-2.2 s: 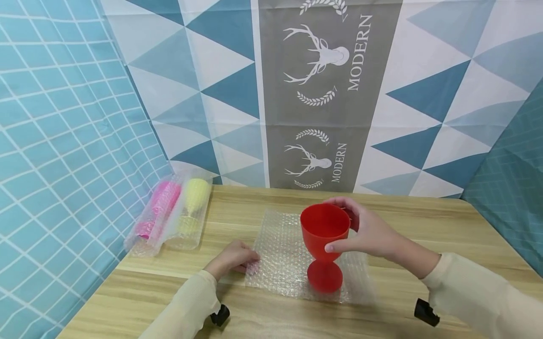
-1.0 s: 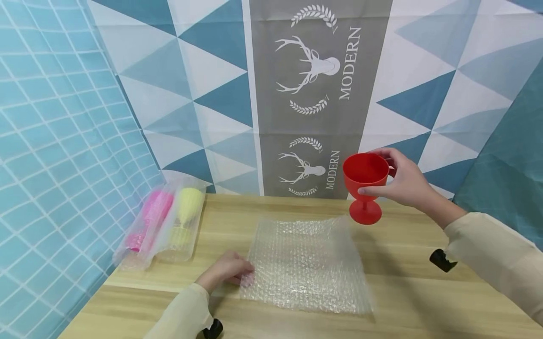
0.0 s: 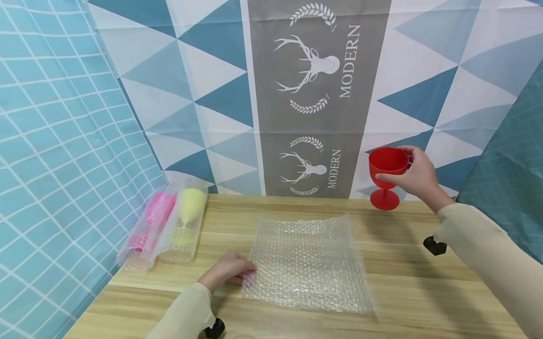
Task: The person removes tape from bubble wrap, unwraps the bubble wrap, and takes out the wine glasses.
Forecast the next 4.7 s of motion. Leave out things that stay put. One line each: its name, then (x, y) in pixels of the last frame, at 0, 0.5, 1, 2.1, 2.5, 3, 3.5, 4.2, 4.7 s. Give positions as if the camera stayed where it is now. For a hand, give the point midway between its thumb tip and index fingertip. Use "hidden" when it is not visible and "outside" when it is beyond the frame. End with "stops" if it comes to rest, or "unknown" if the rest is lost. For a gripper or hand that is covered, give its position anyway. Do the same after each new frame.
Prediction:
red plastic wine glass: (387, 176) (380, 180) (380, 185) (383, 189) stops
left hand: (249, 275) (249, 274) (249, 275) (249, 274) (251, 274) (252, 271) (243, 263) (192, 221) (164, 229)
right hand: (389, 161) (382, 163) (382, 168) (390, 173) unknown

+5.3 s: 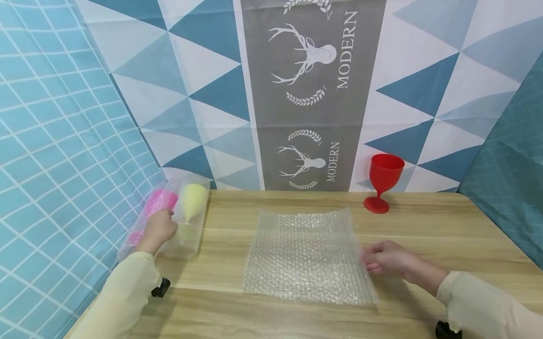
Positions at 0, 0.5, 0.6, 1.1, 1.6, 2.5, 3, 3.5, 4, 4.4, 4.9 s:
yellow plastic wine glass: (191, 211) (197, 209) (198, 209) (204, 210) (206, 209) (209, 210) (207, 211) (207, 210) (211, 210) (220, 205) (242, 206)
clear bubble wrap sheet: (188, 217) (194, 215) (197, 215) (202, 217) (205, 217) (208, 216) (208, 216) (207, 216) (210, 216) (220, 213) (241, 214)
left hand: (162, 221) (170, 221) (172, 222) (184, 220) (182, 220) (196, 227) (196, 222) (199, 221) (198, 215) (210, 213) (234, 217)
right hand: (359, 261) (359, 265) (359, 264) (356, 271) (355, 275) (355, 277) stops

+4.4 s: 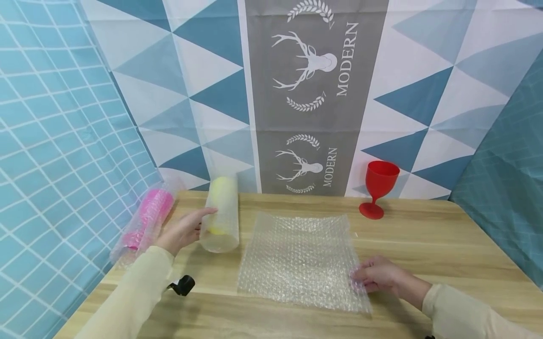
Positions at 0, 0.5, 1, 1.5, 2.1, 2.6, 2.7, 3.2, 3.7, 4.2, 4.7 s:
yellow plastic wine glass: (220, 206) (243, 207) (265, 222) (286, 234) (292, 240) (297, 241) stops
clear bubble wrap sheet: (221, 214) (243, 215) (265, 231) (287, 245) (294, 253) (299, 254) (299, 254) (302, 255) stops
left hand: (208, 215) (233, 219) (258, 237) (274, 260) (282, 272) (284, 271) (285, 270) (289, 270) stops
right hand: (349, 282) (348, 282) (348, 282) (347, 281) (348, 281) (350, 279) (350, 279) (353, 279) (353, 280) (356, 275) (367, 237)

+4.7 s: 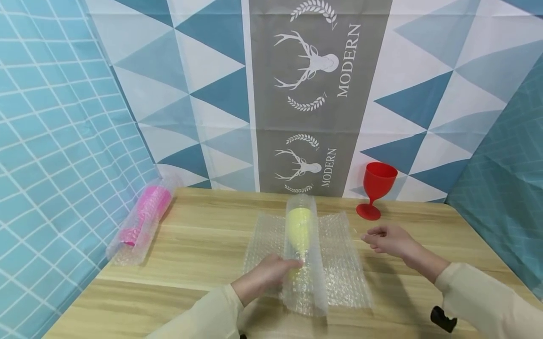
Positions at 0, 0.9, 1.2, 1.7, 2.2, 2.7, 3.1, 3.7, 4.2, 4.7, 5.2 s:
right hand: (364, 238) (337, 213) (322, 205) (304, 206) (297, 220) (298, 226) (299, 225) (301, 220) (302, 220) (303, 219) (300, 222)

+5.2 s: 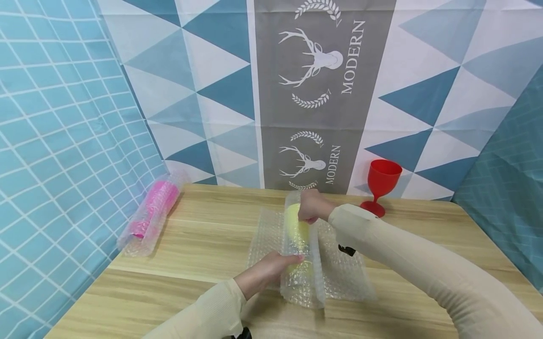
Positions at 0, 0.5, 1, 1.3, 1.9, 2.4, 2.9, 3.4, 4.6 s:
clear bubble wrap sheet: (301, 250) (300, 250) (300, 250) (299, 250) (299, 249) (300, 250) (304, 249) (306, 250) (319, 250)
right hand: (302, 218) (303, 216) (305, 220) (298, 219) (300, 218) (302, 218) (307, 212) (314, 210) (342, 213)

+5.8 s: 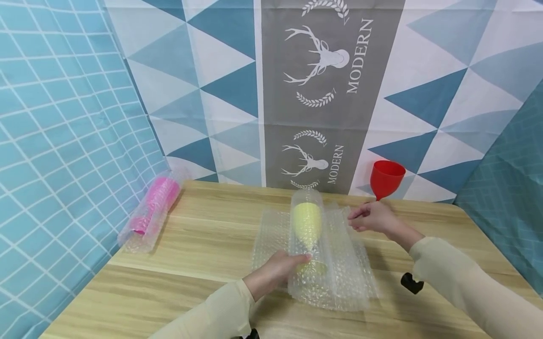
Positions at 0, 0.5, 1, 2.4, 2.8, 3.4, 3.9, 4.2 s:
clear bubble wrap sheet: (326, 251) (327, 252) (326, 253) (320, 255) (312, 255) (303, 255) stops
left hand: (301, 263) (302, 264) (296, 258) (288, 233) (264, 231) (245, 241) (242, 249) (236, 260)
right hand: (346, 224) (354, 250) (357, 256) (354, 263) stops

